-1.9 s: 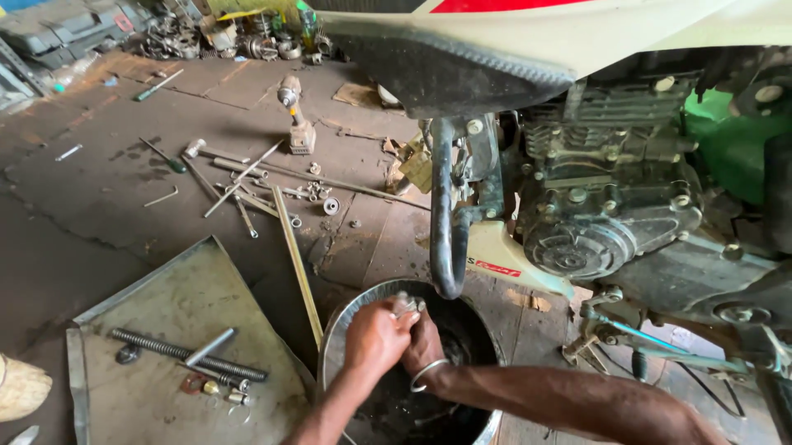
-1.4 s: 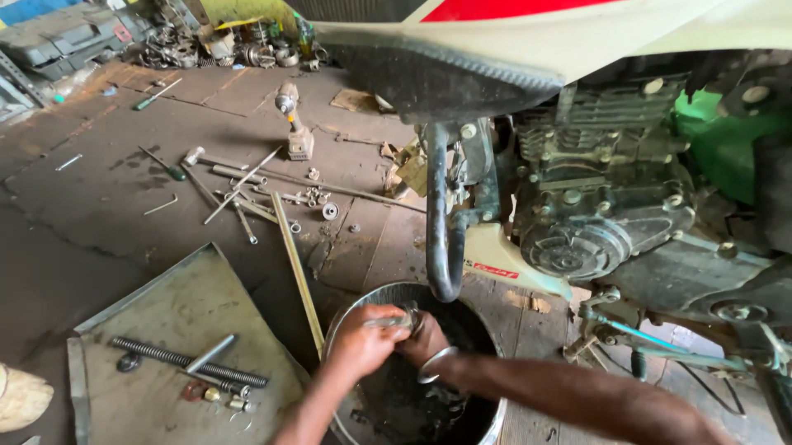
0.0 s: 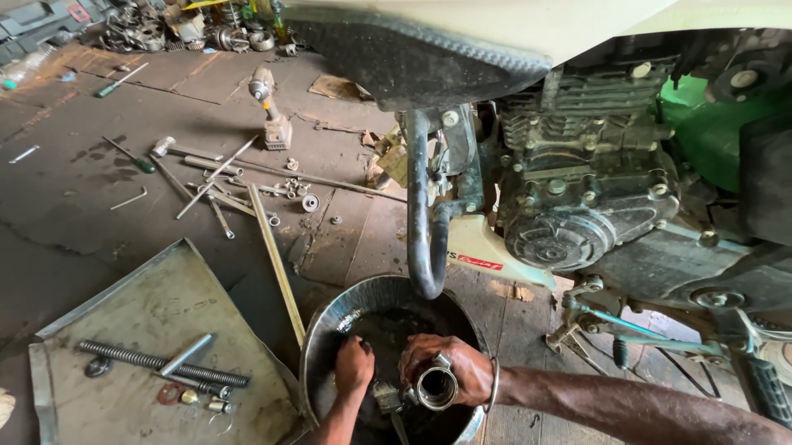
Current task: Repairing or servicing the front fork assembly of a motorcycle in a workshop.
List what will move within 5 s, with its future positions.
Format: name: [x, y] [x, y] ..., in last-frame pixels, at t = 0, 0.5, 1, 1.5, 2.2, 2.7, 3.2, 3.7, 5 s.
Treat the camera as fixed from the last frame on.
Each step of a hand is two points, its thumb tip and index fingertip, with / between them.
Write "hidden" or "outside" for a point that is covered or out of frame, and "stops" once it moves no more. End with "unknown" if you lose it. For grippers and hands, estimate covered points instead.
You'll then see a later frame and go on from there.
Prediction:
dark metal fork outer tube: [433, 387] [438, 326] [430, 339] [421, 353] [426, 365] [420, 348] [425, 355] [430, 382] [418, 348]
left hand: [367, 342]/[365, 340] [390, 326]/[399, 334] [425, 310]/[426, 309] [364, 316]/[362, 321] [374, 350]/[381, 356] [416, 313]/[416, 320] [373, 301]/[378, 308] [360, 348]/[353, 352] [412, 324]/[415, 325]
right hand: [422, 401]/[414, 379] [422, 349]/[420, 323] [418, 354]/[416, 337] [409, 372]/[408, 357] [415, 380]/[408, 354] [410, 373]/[408, 347] [413, 379]/[411, 350] [421, 401]/[411, 371] [412, 361]/[400, 329]

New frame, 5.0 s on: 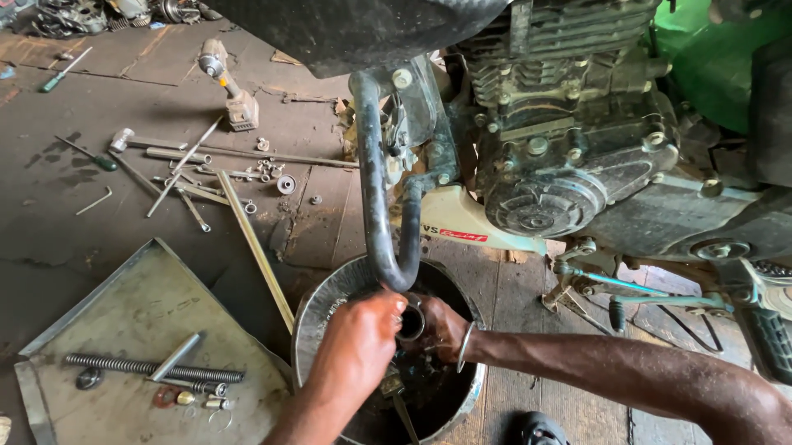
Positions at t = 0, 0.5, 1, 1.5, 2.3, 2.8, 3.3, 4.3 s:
dark metal fork outer tube: [410, 328] [403, 311] [395, 321] [391, 330] [398, 313] [395, 325] [396, 323] [389, 318]
left hand: [395, 309]/[400, 309] [414, 324]/[403, 305] [402, 321]/[384, 330] [388, 356]/[368, 344] [366, 336]/[353, 340] [381, 280]/[377, 282] [380, 292]/[383, 289] [373, 331]/[370, 330]
right hand: [404, 342]/[389, 311] [410, 334]/[387, 291] [406, 339]/[375, 296] [393, 357]/[367, 314] [388, 286]/[381, 266] [399, 296]/[389, 283] [401, 285]/[396, 293] [378, 316]/[372, 286]

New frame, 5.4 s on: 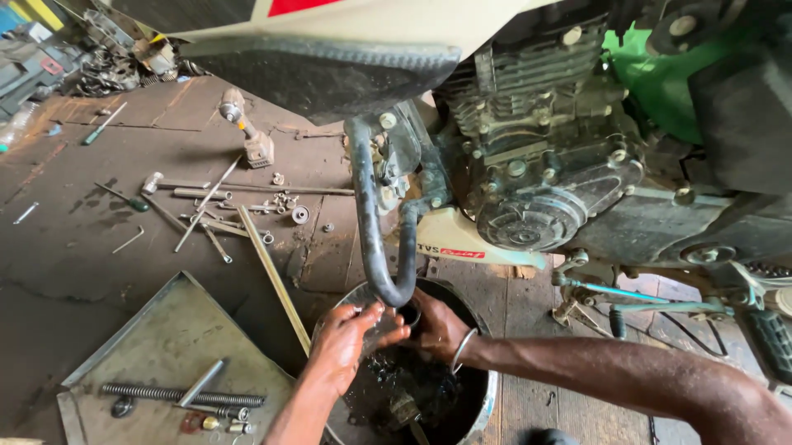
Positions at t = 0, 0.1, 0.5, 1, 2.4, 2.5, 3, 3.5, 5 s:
dark metal fork outer tube: [407, 321] [398, 329] [393, 328] [388, 326] [387, 329] [390, 337] [390, 346] [396, 338] [385, 346]
left hand: [379, 309]/[389, 318] [382, 304]/[393, 309] [400, 319]/[390, 319] [377, 347]/[379, 311] [389, 340]/[372, 313] [389, 347]/[377, 319] [341, 322]/[346, 324] [382, 357]/[390, 358] [366, 338]/[361, 318]
right hand: [408, 341]/[398, 293] [392, 353]/[388, 300] [381, 334]/[376, 320] [374, 352]/[364, 328] [377, 359]/[378, 343] [379, 362]/[363, 336] [386, 342]/[389, 350] [386, 366]/[384, 348] [382, 374]/[377, 337]

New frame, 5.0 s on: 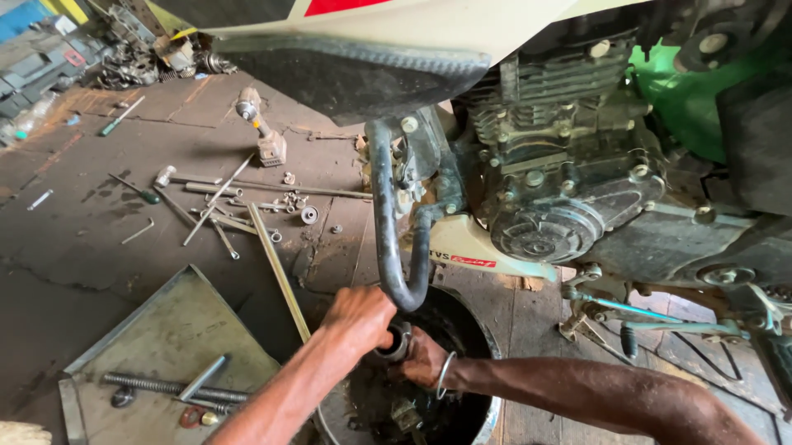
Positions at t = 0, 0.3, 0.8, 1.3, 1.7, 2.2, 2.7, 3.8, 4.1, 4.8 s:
dark metal fork outer tube: [395, 345] [394, 345] [399, 347] [397, 352] [390, 355] [408, 349] [412, 337] [389, 334] [396, 335] [408, 345]
left hand: [377, 336]/[373, 316] [380, 323]/[375, 321] [374, 318]/[379, 304] [412, 366]/[388, 377] [403, 398]/[380, 377] [355, 348]/[356, 355] [389, 361]/[398, 366] [391, 327]/[386, 309] [386, 344]/[386, 310] [386, 349]/[376, 322]
right hand: [391, 373]/[387, 336] [399, 376]/[395, 358] [412, 376]/[400, 361] [394, 373]/[397, 363] [391, 396]/[369, 338] [394, 364]/[389, 337] [395, 368]/[392, 342] [386, 362]/[376, 321] [382, 355]/[381, 330] [384, 329]/[391, 314]

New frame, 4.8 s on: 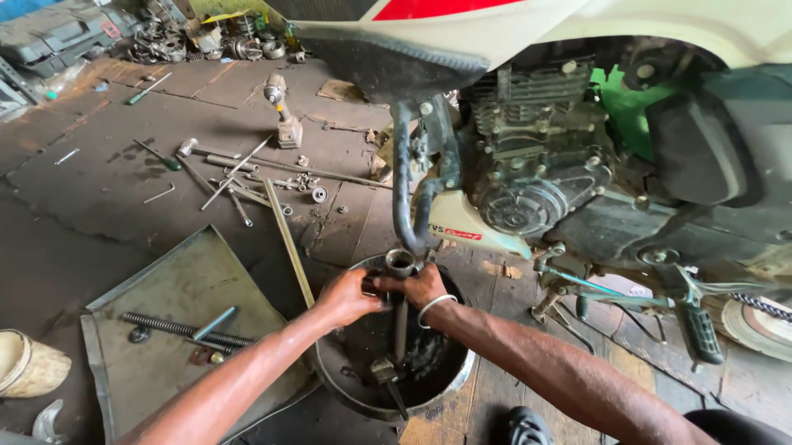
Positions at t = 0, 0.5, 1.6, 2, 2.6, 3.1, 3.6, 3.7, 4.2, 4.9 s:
dark metal fork outer tube: [400, 303] [400, 290] [395, 299] [400, 295] [397, 286] [391, 285] [374, 287] [379, 290] [393, 305] [361, 279]
left hand: [380, 305]/[374, 283] [385, 324]/[376, 300] [390, 318]/[389, 307] [386, 301]/[392, 291] [375, 291]/[387, 276] [390, 294]/[385, 291] [373, 300]/[386, 275] [373, 305]/[386, 277] [408, 306]/[401, 311] [389, 303]/[374, 280]
right hand: [382, 285]/[388, 275] [405, 270]/[398, 254] [423, 310]/[425, 298] [421, 319]/[406, 302] [417, 303]/[407, 295] [434, 310]/[404, 289] [426, 321]/[416, 306] [427, 326]/[415, 306] [431, 313]/[418, 310] [426, 293]/[419, 289]

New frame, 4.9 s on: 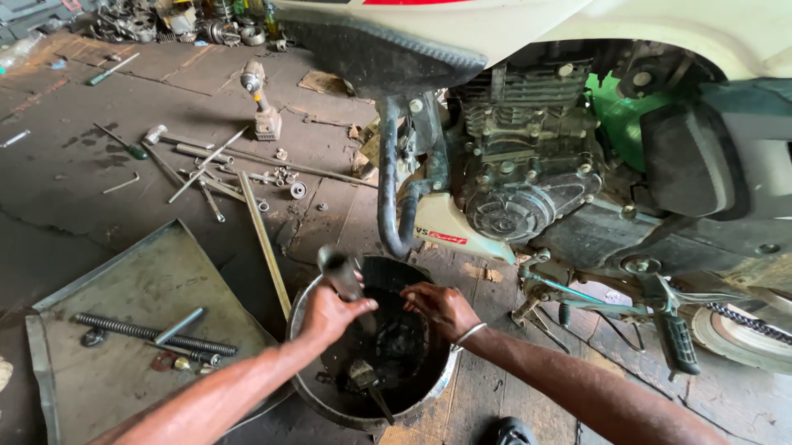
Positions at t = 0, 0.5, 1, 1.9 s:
dark metal fork outer tube: [345, 282] [345, 276] [342, 263] [357, 279]
left hand: [374, 306]/[358, 283] [360, 272]/[353, 259] [328, 239]/[342, 250] [372, 265]/[346, 247]
right hand: [412, 297]/[405, 292] [372, 342]/[371, 318] [364, 328]/[376, 300] [407, 300]/[393, 297]

